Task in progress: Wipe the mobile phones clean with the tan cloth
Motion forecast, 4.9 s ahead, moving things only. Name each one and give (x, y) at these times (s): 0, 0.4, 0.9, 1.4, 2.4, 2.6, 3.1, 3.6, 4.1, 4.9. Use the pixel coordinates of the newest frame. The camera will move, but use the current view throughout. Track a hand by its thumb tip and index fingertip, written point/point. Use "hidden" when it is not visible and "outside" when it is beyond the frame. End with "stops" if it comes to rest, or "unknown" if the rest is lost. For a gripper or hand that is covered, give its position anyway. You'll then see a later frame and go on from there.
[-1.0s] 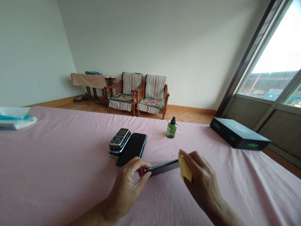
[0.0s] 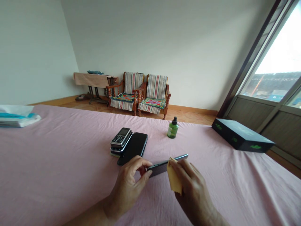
tan cloth: (174, 178) (168, 185) (171, 181) (174, 179) (167, 185) (178, 169) (190, 161) (186, 166) (184, 168) (198, 158)
slim teal-backed smartphone: (166, 165) (168, 164) (167, 164) (166, 165) (169, 165) (162, 164) (163, 162) (163, 163) (163, 162) (173, 153)
left hand: (149, 170)/(153, 169) (149, 170)/(153, 170) (149, 171)/(154, 171) (149, 172)/(153, 172) (149, 170)/(155, 169) (147, 167)/(151, 166) (147, 167)/(151, 166) (146, 165)/(150, 164) (145, 164)/(149, 163) (149, 174)/(154, 155)
right hand: (181, 181)/(168, 161) (175, 185)/(162, 164) (178, 184)/(165, 162) (180, 183)/(166, 162) (174, 182)/(162, 164) (185, 175)/(173, 155) (191, 155)/(186, 150) (184, 160)/(180, 162) (182, 162)/(182, 168) (194, 151)/(191, 153)

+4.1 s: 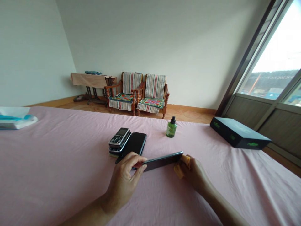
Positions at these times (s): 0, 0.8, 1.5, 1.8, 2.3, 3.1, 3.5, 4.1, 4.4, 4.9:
tan cloth: (182, 166) (196, 156) (171, 185) (172, 186) (178, 185) (172, 192) (170, 194) (170, 193) (168, 188) (172, 193)
slim teal-backed smartphone: (162, 161) (172, 152) (156, 165) (157, 165) (156, 163) (157, 163) (157, 163) (157, 164) (156, 162) (158, 164)
left hand: (144, 164)/(148, 163) (148, 174)/(152, 154) (152, 177)/(157, 171) (152, 177)/(159, 172) (148, 172)/(154, 166) (148, 173)/(154, 166) (149, 173)/(155, 166) (150, 175)/(156, 168) (149, 173)/(156, 167) (152, 176)/(158, 170)
right hand: (180, 160)/(181, 166) (192, 149)/(189, 151) (174, 181)/(166, 163) (177, 179)/(165, 164) (184, 182)/(175, 166) (173, 188)/(166, 172) (172, 189)/(164, 174) (172, 189)/(165, 173) (174, 185)/(166, 169) (174, 187)/(167, 175)

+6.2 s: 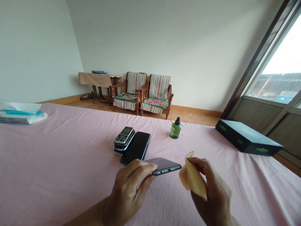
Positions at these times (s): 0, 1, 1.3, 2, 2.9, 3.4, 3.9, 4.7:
tan cloth: (193, 178) (181, 176) (186, 178) (176, 172) (186, 164) (186, 167) (189, 176) (191, 174)
slim teal-backed smartphone: (163, 165) (163, 163) (164, 163) (175, 184) (176, 181) stops
left hand: (152, 173)/(158, 168) (152, 169)/(158, 165) (152, 166)/(157, 163) (162, 194)/(173, 198) (166, 212)/(172, 203) (165, 211)/(171, 202) (165, 213)/(172, 200) (168, 216)/(171, 198)
right hand: (192, 176)/(186, 164) (185, 174)/(178, 153) (186, 177)/(180, 156) (180, 173)/(169, 162) (190, 166)/(178, 153) (192, 169)/(185, 165) (186, 162)/(190, 172) (189, 162)/(187, 168)

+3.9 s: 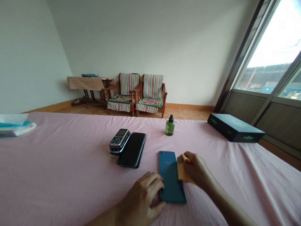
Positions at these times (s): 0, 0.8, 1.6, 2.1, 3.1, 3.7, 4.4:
tan cloth: (184, 169) (186, 168) (168, 180) (163, 159) (165, 157) (166, 159) (164, 161)
slim teal-backed smartphone: (171, 176) (171, 175) (167, 168) (169, 179) stops
right hand: (181, 157)/(184, 166) (183, 156)/(181, 162) (169, 180)/(163, 185) (167, 159)/(157, 158) (169, 157)/(162, 160) (168, 158)/(161, 159) (165, 160)/(157, 161)

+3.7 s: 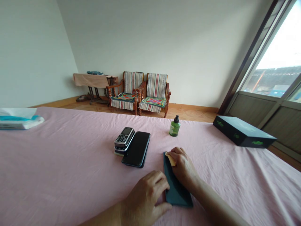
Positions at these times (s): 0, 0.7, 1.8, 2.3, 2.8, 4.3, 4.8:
tan cloth: (171, 159) (169, 161) (180, 159) (191, 205) (173, 160) (194, 182) (179, 177)
slim teal-backed smartphone: (175, 180) (176, 181) (177, 178) (176, 176) (176, 179) (176, 176) (166, 168)
left hand: (170, 212)/(172, 195) (170, 212)/(172, 194) (170, 210)/(172, 185) (169, 210)/(172, 187) (168, 212)/(171, 185) (171, 209)/(172, 181) (167, 199)/(167, 161)
right hand: (173, 159)/(166, 160) (170, 161)/(161, 162) (178, 160)/(170, 158) (185, 205)/(173, 190) (173, 160)/(163, 155) (187, 170)/(181, 175) (175, 165)/(171, 171)

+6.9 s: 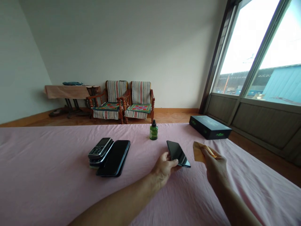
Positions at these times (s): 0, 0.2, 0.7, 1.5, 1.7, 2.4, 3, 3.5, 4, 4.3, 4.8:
tan cloth: (200, 152) (199, 153) (191, 157) (186, 160) (185, 160) (182, 163) (180, 166) stops
slim teal-backed smartphone: (178, 154) (183, 151) (180, 150) (176, 148) stops
black smartphone with blue edges: (115, 157) (115, 157) (115, 157) (115, 157) (115, 157) (115, 157) (115, 157) (118, 156) (119, 154) (127, 154) (144, 176)
left hand: (181, 159)/(178, 153) (184, 151)/(184, 150) unknown
right hand: (201, 147)/(198, 146) (199, 148)/(196, 146) (191, 152)/(187, 150) (186, 154)/(182, 155) (185, 154)/(182, 154) (181, 158)/(178, 157) (177, 159)/(176, 160) stops

